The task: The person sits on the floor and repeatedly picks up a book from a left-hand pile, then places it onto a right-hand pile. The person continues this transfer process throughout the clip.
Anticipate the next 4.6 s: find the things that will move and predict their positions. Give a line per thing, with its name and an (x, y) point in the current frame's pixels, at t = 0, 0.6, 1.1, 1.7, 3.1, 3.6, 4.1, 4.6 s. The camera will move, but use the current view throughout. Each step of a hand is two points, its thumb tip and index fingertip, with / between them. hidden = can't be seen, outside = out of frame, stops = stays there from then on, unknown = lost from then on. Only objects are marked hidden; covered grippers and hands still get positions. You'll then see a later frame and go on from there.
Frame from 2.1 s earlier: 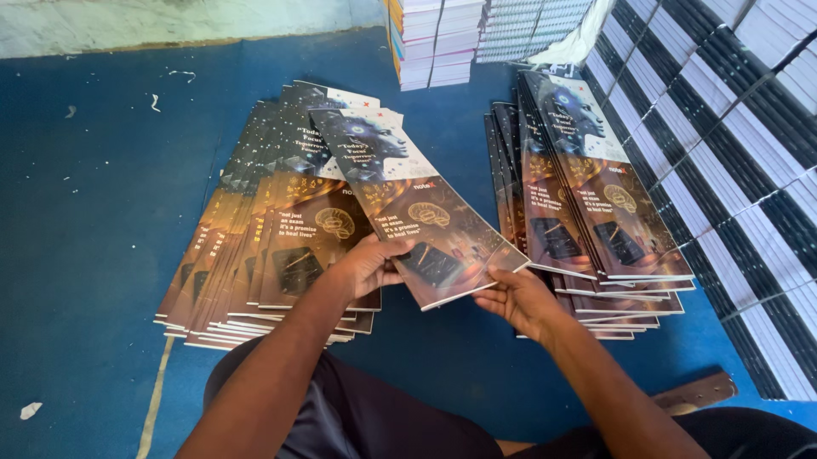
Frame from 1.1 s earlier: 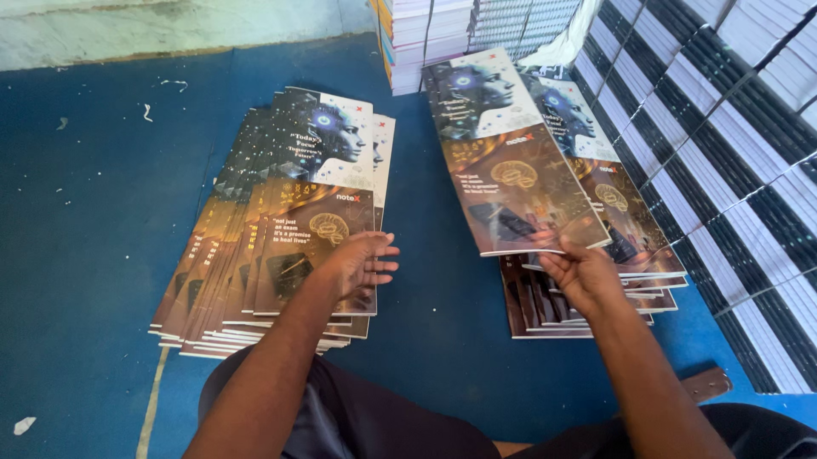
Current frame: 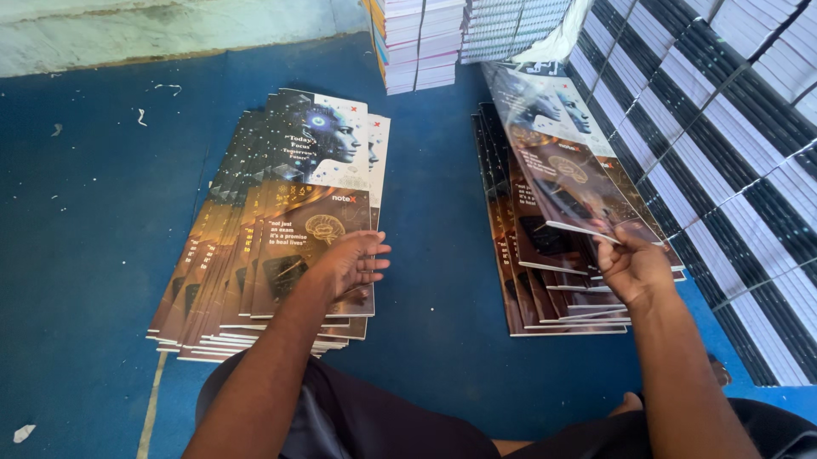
notebook with blue and brown cover: (560, 150) (570, 153) (579, 157) stops
left hand: (382, 237)/(380, 237) (380, 236)/(379, 238) (380, 235)/(380, 237) (377, 236)/(378, 237) (295, 254)/(250, 227) (290, 256)/(244, 236) (289, 226)/(246, 229) (299, 233)/(295, 220)
right hand: (620, 230)/(616, 228) (640, 237)/(638, 235) (659, 240)/(647, 239) (625, 228)/(625, 218) (513, 247)/(518, 228) (504, 255)/(512, 233) (496, 264)/(500, 240) (491, 263)/(496, 238)

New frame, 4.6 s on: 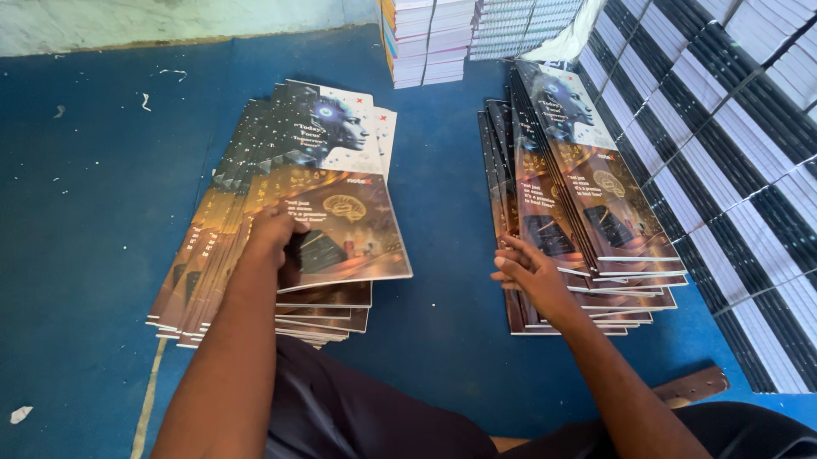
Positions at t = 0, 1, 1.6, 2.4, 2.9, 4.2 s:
notebook with blue and brown cover: (337, 184) (386, 185) (400, 187) (423, 187) (440, 179) (530, 144)
left hand: (305, 224)/(302, 210) (371, 223)/(372, 220) (389, 224)/(387, 222) (393, 228)/(400, 242) (391, 228)/(394, 235) (388, 230)/(390, 227)
right hand: (499, 260)/(504, 236) (501, 245)/(484, 253) (495, 248)/(480, 249) (494, 263)/(483, 270) (512, 257)/(504, 255) (593, 233)/(582, 231)

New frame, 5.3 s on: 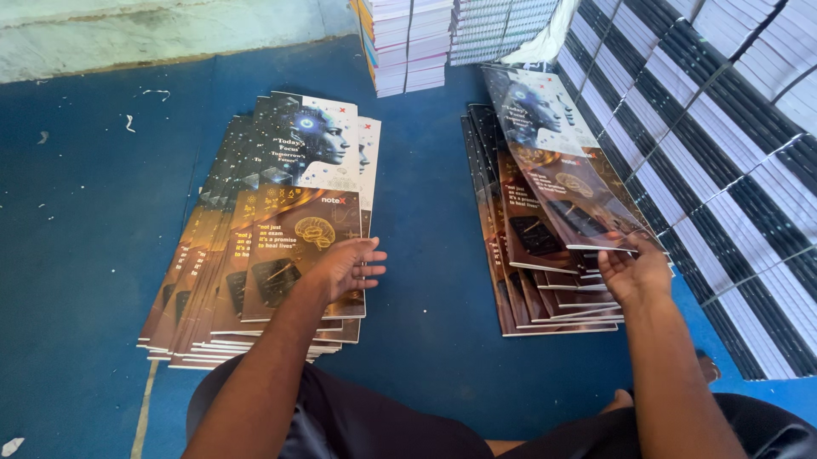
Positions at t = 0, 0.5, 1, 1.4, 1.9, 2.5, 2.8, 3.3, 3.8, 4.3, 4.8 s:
notebook with blue and brown cover: (304, 203) (304, 203) (304, 203) (304, 203) (304, 203) (304, 203) (304, 203) (315, 204) (346, 197) (371, 198) (389, 201)
left hand: (376, 240)/(375, 243) (375, 240)/(374, 243) (377, 241)/(374, 244) (374, 238)/(371, 242) (362, 241)/(365, 240) (324, 241)/(303, 231) (301, 251)/(253, 236) (303, 257)/(249, 242) (327, 238)/(327, 236) (358, 234)/(363, 236) (379, 238)/(386, 238)
right hand: (634, 238)/(631, 236) (645, 245)/(640, 246) (638, 232)/(638, 225) (568, 228)/(573, 211) (493, 253)/(501, 230) (480, 263)/(489, 235) (480, 264)/(489, 237) (480, 266)/(490, 239) (481, 265)/(486, 244) (476, 261)/(471, 265) (477, 257)/(468, 271)

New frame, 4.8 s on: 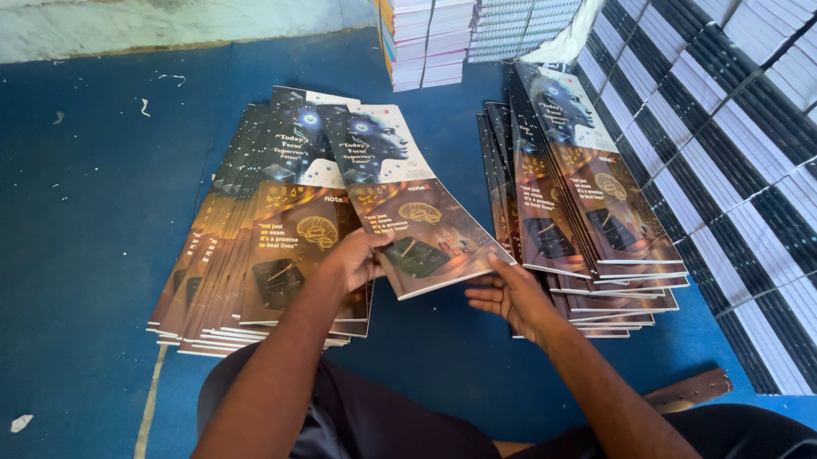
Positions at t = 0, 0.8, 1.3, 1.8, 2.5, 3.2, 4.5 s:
notebook with blue and brown cover: (403, 195) (440, 177) (500, 149) (543, 147) (568, 154) (592, 161) (595, 164)
left hand: (391, 232)/(397, 232) (390, 234)/(391, 240) (390, 234)/(386, 238) (390, 233)/(385, 239) (389, 235)/(385, 241) (388, 237)/(384, 241) (293, 254)/(241, 233)
right hand: (491, 256)/(479, 269) (518, 254)/(515, 252) (571, 235)/(568, 230) (608, 232)/(601, 231) (640, 236)/(632, 236) (665, 254)/(658, 254) (563, 236)/(575, 214)

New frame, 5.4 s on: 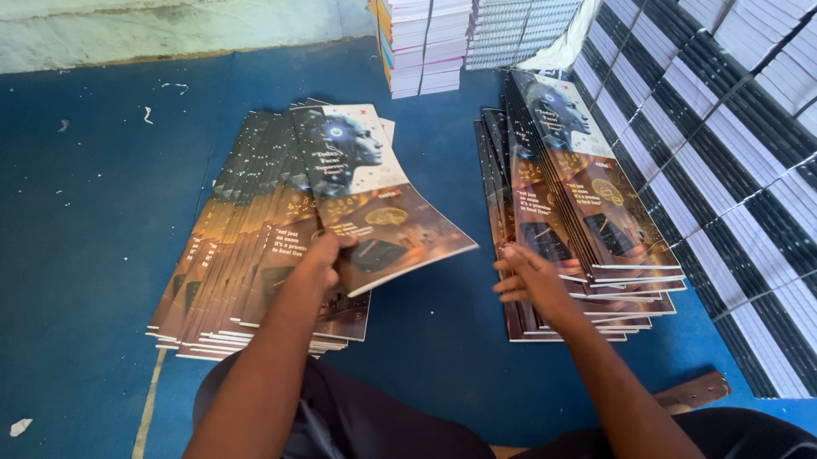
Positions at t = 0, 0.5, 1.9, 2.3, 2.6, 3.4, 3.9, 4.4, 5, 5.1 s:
notebook with blue and brown cover: (371, 195) (397, 201) (487, 154) (544, 151) (555, 152) (568, 163) (576, 164) (588, 165) stops
left hand: (355, 235)/(356, 230) (380, 237)/(386, 239) (383, 240)/(382, 245) stops
right hand: (512, 252)/(504, 247) (495, 253)/(474, 263) (559, 243)/(558, 225) (600, 236)/(603, 223) (611, 238)/(616, 226) (626, 248)/(629, 243) (635, 256)/(639, 249) (644, 259)/(650, 259) stops

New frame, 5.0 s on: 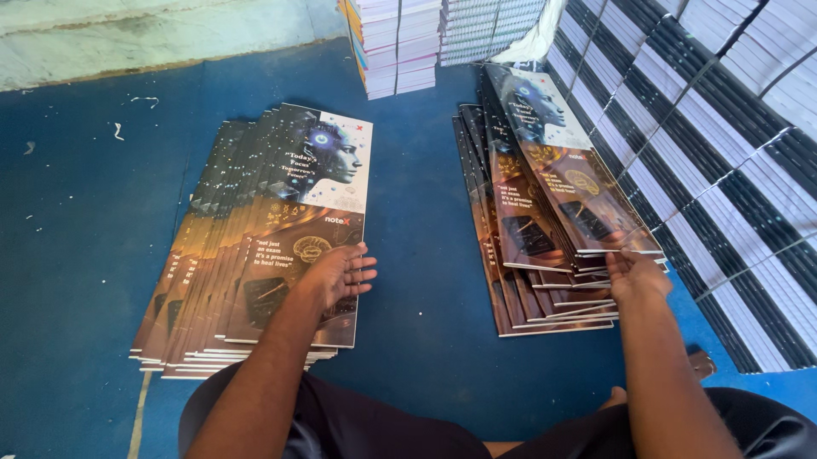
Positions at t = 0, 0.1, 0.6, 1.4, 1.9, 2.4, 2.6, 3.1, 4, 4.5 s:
notebook with blue and brown cover: (305, 219) (305, 219) (305, 219) (305, 219) (305, 219) (305, 219) (305, 219) (312, 220) (358, 201) (371, 205)
left hand: (364, 245)/(364, 250) (364, 245)/(364, 250) (364, 245)/(364, 250) (346, 250)/(345, 254) (294, 278)/(246, 249) (282, 281)/(238, 255) (278, 276)/(236, 254) (280, 251)/(239, 257) (324, 247)/(326, 244) (344, 250)/(345, 249)
right hand: (626, 252)/(631, 250) (627, 251)/(635, 249) (642, 250)/(636, 245) (541, 239)/(558, 213) (510, 251)/(525, 220) (508, 251)/(524, 220) (508, 254)/(525, 225) (506, 252)/(520, 224) (501, 251)/(513, 227) (484, 250)/(485, 237)

